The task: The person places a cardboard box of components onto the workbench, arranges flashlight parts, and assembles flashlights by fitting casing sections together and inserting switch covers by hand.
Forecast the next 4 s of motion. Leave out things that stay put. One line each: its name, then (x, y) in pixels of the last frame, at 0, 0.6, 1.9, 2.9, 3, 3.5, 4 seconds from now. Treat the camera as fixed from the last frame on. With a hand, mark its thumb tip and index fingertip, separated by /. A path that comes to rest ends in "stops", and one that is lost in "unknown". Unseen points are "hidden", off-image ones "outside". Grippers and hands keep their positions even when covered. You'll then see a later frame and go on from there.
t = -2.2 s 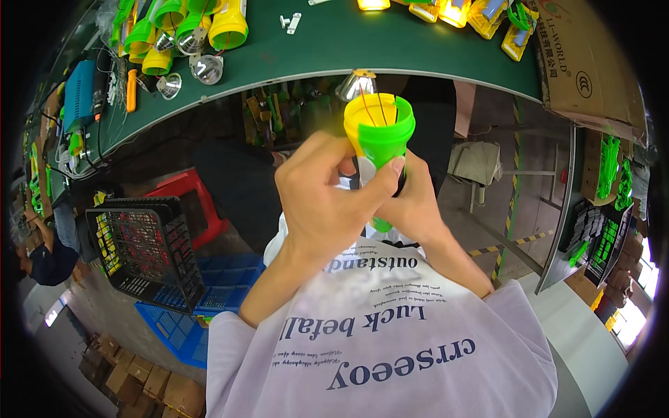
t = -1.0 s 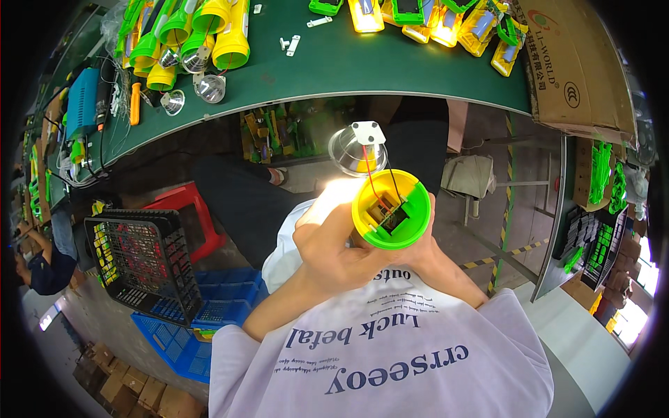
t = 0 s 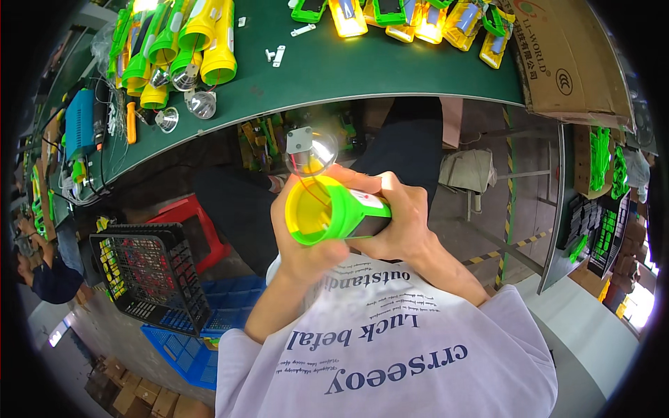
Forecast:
yellow and green flashlight: (340, 211) (337, 194) (293, 179) (376, 180) (385, 180) (409, 174) (418, 167)
left hand: (338, 245)/(331, 159) (293, 127)/(344, 129) (350, 239)/(267, 135) (385, 179)/(389, 170) (388, 177)/(392, 163) (395, 144)/(400, 139) (270, 64)/(268, 60)
right hand: (346, 222)/(363, 189) (371, 181)/(328, 215) (339, 258)/(300, 221) (385, 213)/(348, 201) (387, 221)/(356, 205) (403, 208)/(386, 186) (409, 207)/(396, 174)

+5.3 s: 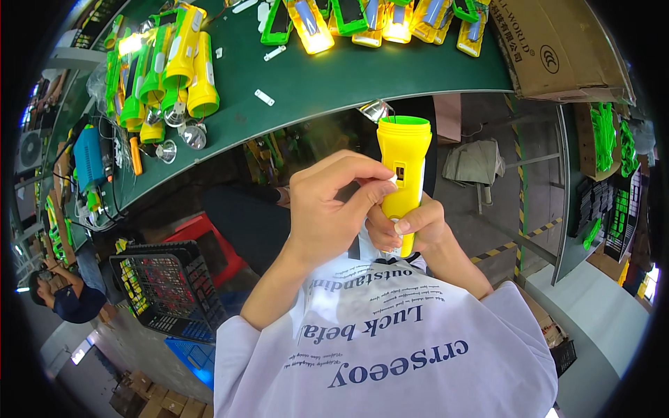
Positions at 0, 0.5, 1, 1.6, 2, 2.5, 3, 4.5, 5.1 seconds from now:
yellow and green flashlight: (405, 182) (399, 191) (400, 195) (377, 199) (385, 204) (378, 195) (374, 192) (354, 198) (356, 208)
small white switch button: (393, 180) (392, 189) (391, 192) (369, 190) hidden hidden hidden hidden hidden
left hand: (385, 186)/(386, 174) (385, 192)/(388, 181) (384, 191)/(375, 181) (367, 196)/(342, 204) (382, 183)/(394, 179) (374, 174)/(389, 166) (367, 170)/(386, 168) (340, 179)/(356, 172) (338, 182)/(363, 178)
right hand: (400, 229)/(378, 204) (394, 245)/(373, 219) (394, 251)/(372, 225) (370, 254)/(355, 228) (384, 227)/(381, 235) (379, 212)/(374, 221) (377, 210)/(369, 215) (361, 224)/(345, 224) (356, 243)/(333, 228)

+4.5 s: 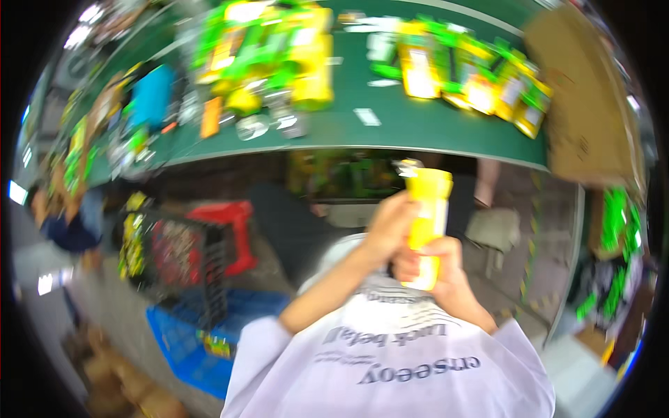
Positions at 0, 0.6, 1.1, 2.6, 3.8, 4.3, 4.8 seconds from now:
yellow and green flashlight: (425, 224) (426, 231) (422, 232) (420, 232) (389, 245) (394, 230) outside
left hand: (420, 205)/(429, 204) (424, 205)/(437, 210) (418, 208)/(431, 212) (417, 213)/(429, 210) (427, 262)/(422, 232) (404, 251)/(405, 201) outside
right hand: (426, 246)/(411, 243) (423, 257)/(406, 242) (422, 259)/(404, 243) (419, 261)/(410, 260) (390, 266)/(396, 239) (426, 224)/(421, 209) (474, 145)/(477, 148)

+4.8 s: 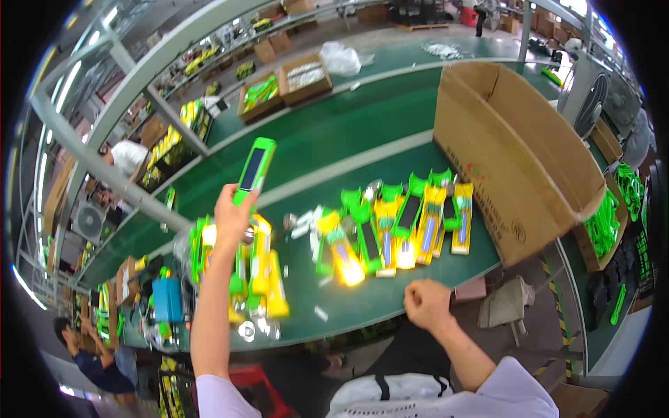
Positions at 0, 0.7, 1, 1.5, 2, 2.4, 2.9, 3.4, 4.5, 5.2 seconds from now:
yellow and green flashlight: (254, 172) (253, 151) (232, 163) stops
left hand: (255, 193)/(243, 190) (260, 149)/(242, 155) (261, 147)/(242, 133) (360, 363)/(359, 362) (375, 362)/(377, 359) (374, 360)/(376, 354) (274, 402)/(274, 393) outside (296, 331)/(295, 334) (372, 333)/(371, 335)
right hand: (412, 294)/(414, 295) (413, 302)/(420, 310) (409, 305)/(414, 308) (476, 303)/(476, 304) (469, 327)/(470, 328) (462, 338)/(463, 339) (415, 364)/(413, 362) (377, 412)/(379, 406) (375, 369)/(375, 370) (342, 363)/(338, 361)

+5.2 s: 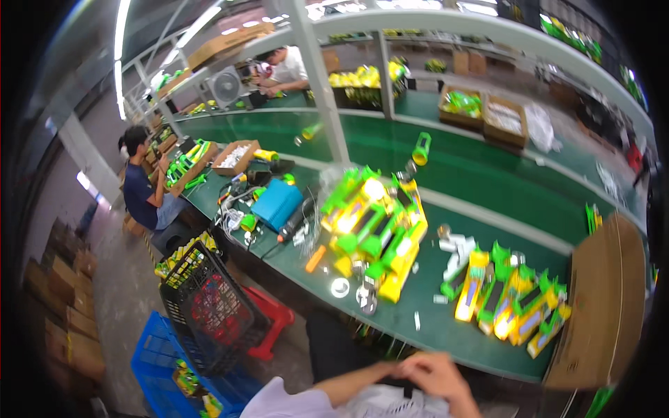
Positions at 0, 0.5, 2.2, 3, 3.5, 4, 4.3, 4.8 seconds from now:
yellow and green flashlight casing halves: (594, 217) (594, 217) (594, 217) (594, 217) (587, 210) (577, 201) (569, 194) (476, 329)
left hand: (412, 359)/(408, 360) outside/(221, 383) (221, 329)/(221, 310) (566, 212)/(559, 212) (608, 222)/(603, 218) (596, 200)/(590, 183) (561, 193)/(558, 158) (479, 342)/(493, 288)

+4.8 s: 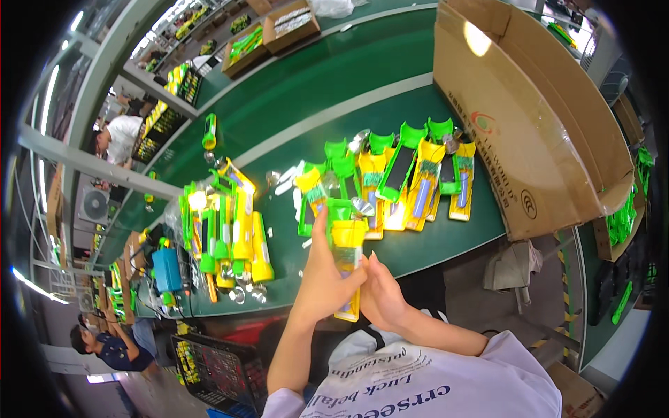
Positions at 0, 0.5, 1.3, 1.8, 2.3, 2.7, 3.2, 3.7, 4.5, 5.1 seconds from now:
yellow and green flashlight casing halves: (346, 256) (342, 294) (339, 287) (341, 287) (362, 292) (386, 290) (397, 286) (390, 286) (354, 300) (353, 301)
white oval plastic cover: hidden hidden hidden hidden (294, 203) (294, 203) (300, 189) (297, 211) (325, 295) (335, 301)
left hand: (361, 266)/(322, 208) (324, 295)/(323, 272) (339, 314)/(323, 289) (348, 314)/(330, 293) (347, 316)/(329, 291) (287, 230)/(286, 224) (301, 196)/(294, 194) (302, 219)/(292, 224) (333, 301)/(318, 282) (344, 308)/(332, 291)
right hand: (373, 253)/(338, 247) (362, 276)/(333, 279) (351, 277)/(334, 269) (356, 278)/(335, 272) (345, 306)/(354, 263) (373, 313)/(373, 271) (383, 311)/(383, 270) (377, 311)/(378, 272) (342, 325)/(343, 290) (343, 327)/(341, 290)

